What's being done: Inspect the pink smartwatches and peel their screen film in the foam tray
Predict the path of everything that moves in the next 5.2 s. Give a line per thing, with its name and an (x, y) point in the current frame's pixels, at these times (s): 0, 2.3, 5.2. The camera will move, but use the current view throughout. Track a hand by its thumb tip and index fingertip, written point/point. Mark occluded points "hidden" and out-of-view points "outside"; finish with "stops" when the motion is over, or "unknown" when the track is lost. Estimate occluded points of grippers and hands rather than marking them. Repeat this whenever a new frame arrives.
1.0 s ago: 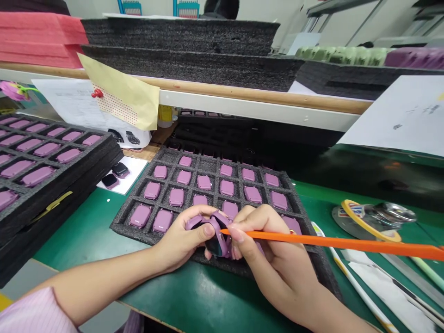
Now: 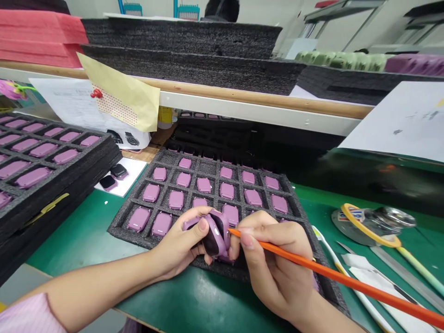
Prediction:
orange plastic pry stick: (336, 276) hidden (391, 279)
pink smartwatch: (217, 235) outside (362, 180)
left hand: (210, 217)/(214, 218) outside unknown

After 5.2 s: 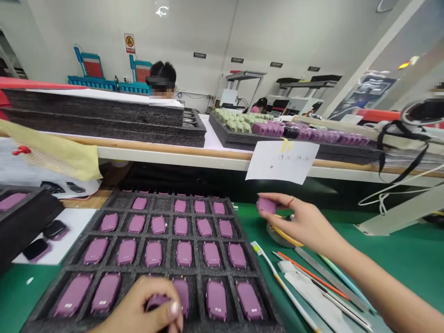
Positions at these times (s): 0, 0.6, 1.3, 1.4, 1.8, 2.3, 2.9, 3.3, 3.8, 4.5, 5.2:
pink smartwatch: hidden (159, 286) (158, 293) (159, 293) (157, 293) (156, 293) (154, 292) (151, 294) (153, 297) (158, 211) (173, 216)
pink smartwatch: (266, 205) (195, 280) (195, 280) (195, 280) (195, 280) (195, 280) (195, 280) (195, 280) (195, 280) (195, 280) (183, 275)
clear screen film: hidden hidden (170, 260) (189, 250) (172, 266) (160, 288) (166, 274) (157, 287) hidden hidden hidden
right hand: (258, 213)/(257, 199) (160, 302)/(151, 260) (175, 267)/(178, 274) (194, 249)/(196, 255) (198, 266)/(182, 256) (188, 284)/(166, 286) (193, 296)/(163, 293) (161, 316)/(143, 297) (155, 310)/(152, 276) (153, 208)/(155, 200) (186, 279)/(173, 254)

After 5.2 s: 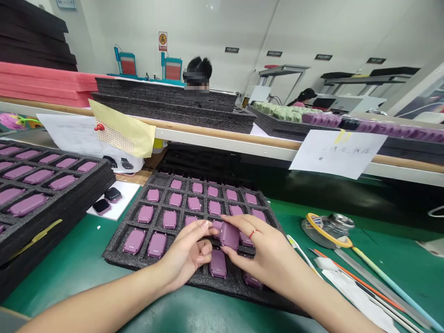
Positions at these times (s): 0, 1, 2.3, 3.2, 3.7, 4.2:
pink smartwatch: (230, 235) (223, 241) (223, 236) (217, 239) (221, 244) (214, 240)
left hand: (212, 220)/(211, 227) (223, 229)/(227, 245) (237, 284)/(207, 199) (230, 250)/(227, 236) (219, 256)/(225, 224) (215, 221)/(220, 248)
right hand: (228, 242)/(219, 219) (211, 253)/(212, 223) (213, 252)/(224, 202) (212, 257)/(213, 221) (213, 248)/(231, 242) (211, 250)/(217, 247)

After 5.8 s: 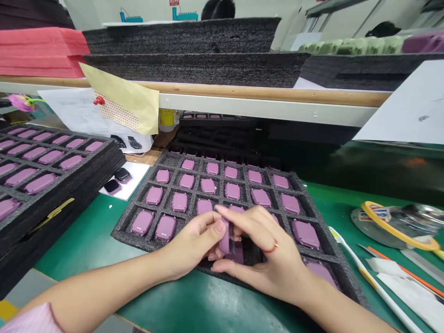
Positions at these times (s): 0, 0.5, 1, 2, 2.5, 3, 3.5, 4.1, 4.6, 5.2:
pink smartwatch: (225, 235) (223, 235) (189, 180) hidden hidden hidden hidden hidden hidden hidden
stack of three pink smartwatches: hidden hidden hidden hidden hidden hidden (189, 149) (207, 151) (211, 146) (215, 211)
left hand: (228, 216)/(228, 232) (218, 199)/(237, 226) (258, 262)/(239, 271) unknown
right hand: (215, 252)/(218, 218) (213, 255)/(219, 215) (184, 185)/(186, 171) (169, 151)/(170, 147) (168, 157)/(169, 153) (170, 153)/(172, 149) (185, 152)/(186, 149) (202, 154)/(202, 150) (204, 151)/(206, 147) (202, 234)/(207, 192)

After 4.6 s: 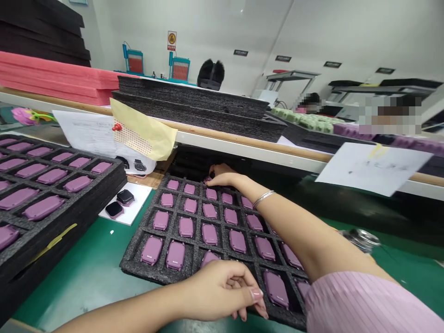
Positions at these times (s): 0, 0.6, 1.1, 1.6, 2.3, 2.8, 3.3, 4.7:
stack of three pink smartwatches: (212, 174) (234, 239) (221, 248) (233, 257) (248, 257) (253, 264) (245, 260) (251, 264)
left hand: (277, 294)/(254, 300) (257, 268)/(247, 264) unknown
right hand: (205, 178)/(207, 174) (223, 261)/(225, 220) (212, 266)/(210, 223) (221, 273)/(230, 218) (227, 273)/(245, 209) (228, 282)/(249, 211) (238, 304)/(245, 224) (229, 273)/(251, 210)

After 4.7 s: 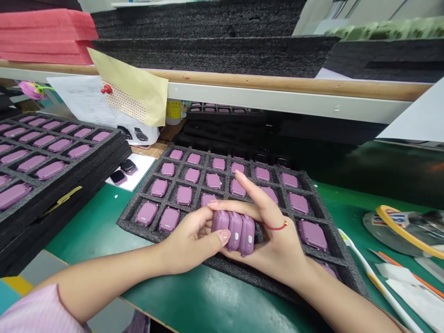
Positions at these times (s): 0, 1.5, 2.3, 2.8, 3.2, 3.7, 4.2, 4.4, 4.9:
stack of three pink smartwatches: (233, 232) (223, 231) (224, 234) (229, 240) (227, 239) (223, 239) (229, 228) (222, 229) (209, 223)
left hand: (240, 230)/(234, 228) (254, 269)/(243, 228) (253, 263)/(250, 224) (253, 279)/(251, 229) (253, 275)/(249, 228) (248, 254)/(250, 228) (255, 282)/(222, 185) (257, 264)/(248, 228) (214, 192)/(235, 218)
right hand: (211, 239)/(238, 170) (213, 244)/(218, 192) (226, 209)/(207, 220) (256, 194)/(224, 195) (251, 187)/(220, 190) (221, 238)/(209, 194) (209, 238)/(230, 173) (208, 241)/(222, 182) (216, 240)/(229, 231)

